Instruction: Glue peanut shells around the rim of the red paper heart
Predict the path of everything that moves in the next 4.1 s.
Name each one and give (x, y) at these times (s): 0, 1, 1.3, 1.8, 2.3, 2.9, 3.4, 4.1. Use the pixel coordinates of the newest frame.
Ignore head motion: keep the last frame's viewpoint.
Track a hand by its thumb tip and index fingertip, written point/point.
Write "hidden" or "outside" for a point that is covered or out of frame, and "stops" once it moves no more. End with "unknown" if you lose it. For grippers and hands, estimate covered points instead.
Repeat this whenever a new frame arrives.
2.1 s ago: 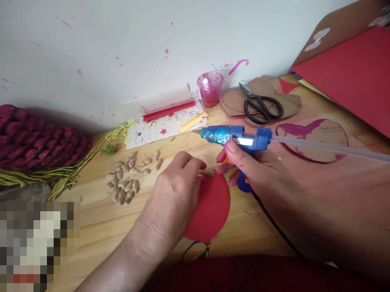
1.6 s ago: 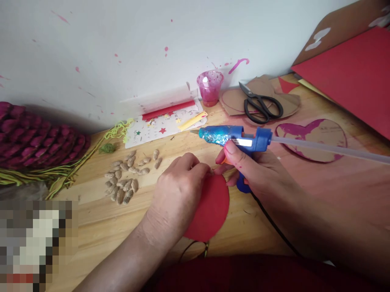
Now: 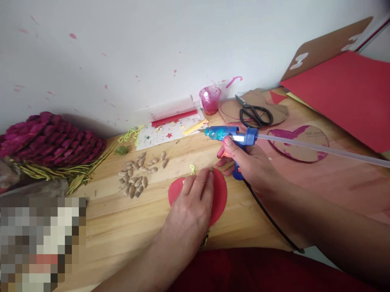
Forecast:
left hand: (204, 196)/(215, 175) (208, 192)/(213, 173) (211, 191)/(212, 173) (214, 192)/(213, 179) (213, 192)/(213, 187) (210, 190)/(212, 180) (200, 188)/(207, 166) (211, 195)/(214, 171)

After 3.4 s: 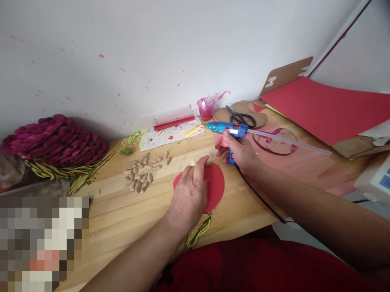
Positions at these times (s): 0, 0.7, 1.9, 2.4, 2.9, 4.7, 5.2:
left hand: (201, 179)/(207, 158) (211, 185)/(213, 164) (211, 181)/(214, 163) (211, 180)/(215, 164) (212, 181)/(215, 164) (124, 165)/(131, 160) (122, 162)/(126, 164)

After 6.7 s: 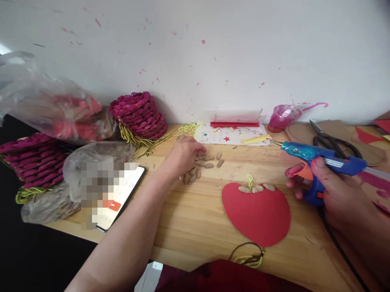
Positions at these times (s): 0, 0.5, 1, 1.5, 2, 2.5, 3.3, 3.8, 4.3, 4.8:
left hand: (197, 149)/(205, 153) (204, 152)/(213, 152) (212, 161)/(222, 166) (202, 158)/(211, 164) (199, 157)/(210, 161) (204, 163)/(205, 166) (211, 164)/(224, 169) (193, 136)/(193, 142) (188, 129)/(182, 145) (195, 137)/(190, 149)
right hand: (311, 158)/(296, 164) (311, 158)/(296, 164) (312, 158)/(296, 167) (312, 158)/(298, 164) (313, 159)/(296, 167) (314, 159)/(298, 167) (313, 158)/(297, 168) (312, 158)/(296, 167) (309, 155)/(294, 156) (309, 155)/(297, 168)

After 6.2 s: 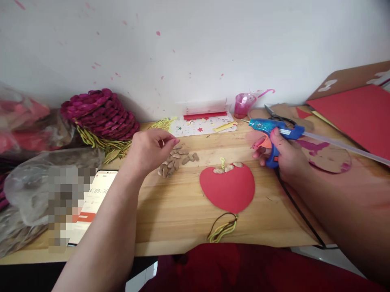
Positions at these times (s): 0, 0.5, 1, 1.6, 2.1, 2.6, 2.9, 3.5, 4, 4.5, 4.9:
blue hot glue gun: (276, 130) (284, 127) (270, 135) (275, 133) (275, 133) (275, 133) (274, 133) (273, 134) (269, 137) stops
peanut shell: hidden hidden hidden hidden (187, 166) (187, 166) (187, 166) (186, 167) (213, 166) stops
left hand: (176, 140)/(176, 144) (196, 171)/(192, 166) (202, 180)/(200, 168) (177, 157)/(185, 158) (183, 158)/(181, 162) (182, 160)/(183, 163) (178, 153)/(185, 155) (183, 165)/(185, 167) (208, 167)/(209, 168) (210, 167)/(208, 168) (202, 158)/(203, 162)
right hand: (270, 128)/(260, 142) (285, 124)/(262, 141) (264, 136)/(253, 150) (269, 132)/(256, 146) (267, 133)/(255, 147) (267, 134)/(255, 147) (265, 133)/(256, 147) (265, 134)/(254, 147) (262, 138)/(252, 151) stops

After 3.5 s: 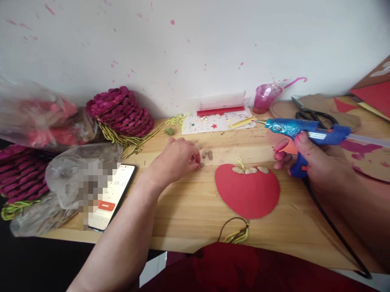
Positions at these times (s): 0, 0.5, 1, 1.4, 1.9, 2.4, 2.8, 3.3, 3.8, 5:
blue hot glue gun: (306, 131) (300, 135) (296, 136) (297, 135) (295, 135) (295, 135) (295, 135) (295, 134) (297, 134) (300, 134)
peanut shell: (199, 165) (228, 166) stops
left hand: (196, 163)/(198, 166) (222, 166)/(223, 168) (224, 166)/(223, 167) (217, 157)/(217, 160) (222, 165)/(223, 165) (221, 164)/(222, 167) (217, 153)/(212, 160) (218, 148)/(217, 154) (218, 150)/(216, 157) (220, 172)/(222, 162)
right hand: (296, 131)/(279, 147) (291, 136)/(276, 151) (288, 136)/(274, 153) (288, 137)/(275, 152) (286, 137)/(273, 152) (287, 137)/(273, 152) (287, 136)/(274, 153) (286, 136)/(273, 153) (286, 136)/(274, 152) (291, 132)/(275, 151)

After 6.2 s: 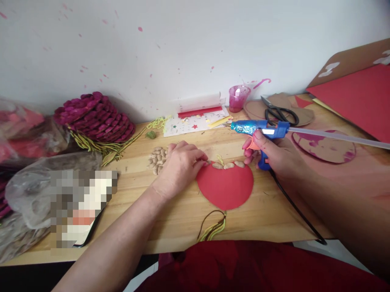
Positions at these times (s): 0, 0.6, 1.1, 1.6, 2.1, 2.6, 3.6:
blue hot glue gun: (261, 130) (261, 130) (264, 128) (279, 111) (258, 134) (260, 141) (259, 142)
peanut shell: (207, 163) (208, 164) (207, 163) (206, 125) (201, 133) (203, 132) (203, 135)
left hand: (203, 161)/(206, 162) (204, 162)/(207, 166) (205, 161)/(205, 165) (207, 132)/(204, 132) (200, 134)/(199, 139) (201, 136)/(200, 136) (203, 137)/(201, 138)
right hand: (253, 130)/(245, 146) (253, 129)/(246, 147) (256, 128)/(247, 145) (271, 116)/(250, 139) (251, 142)/(239, 155) (248, 153)/(245, 168) (246, 152)/(244, 166)

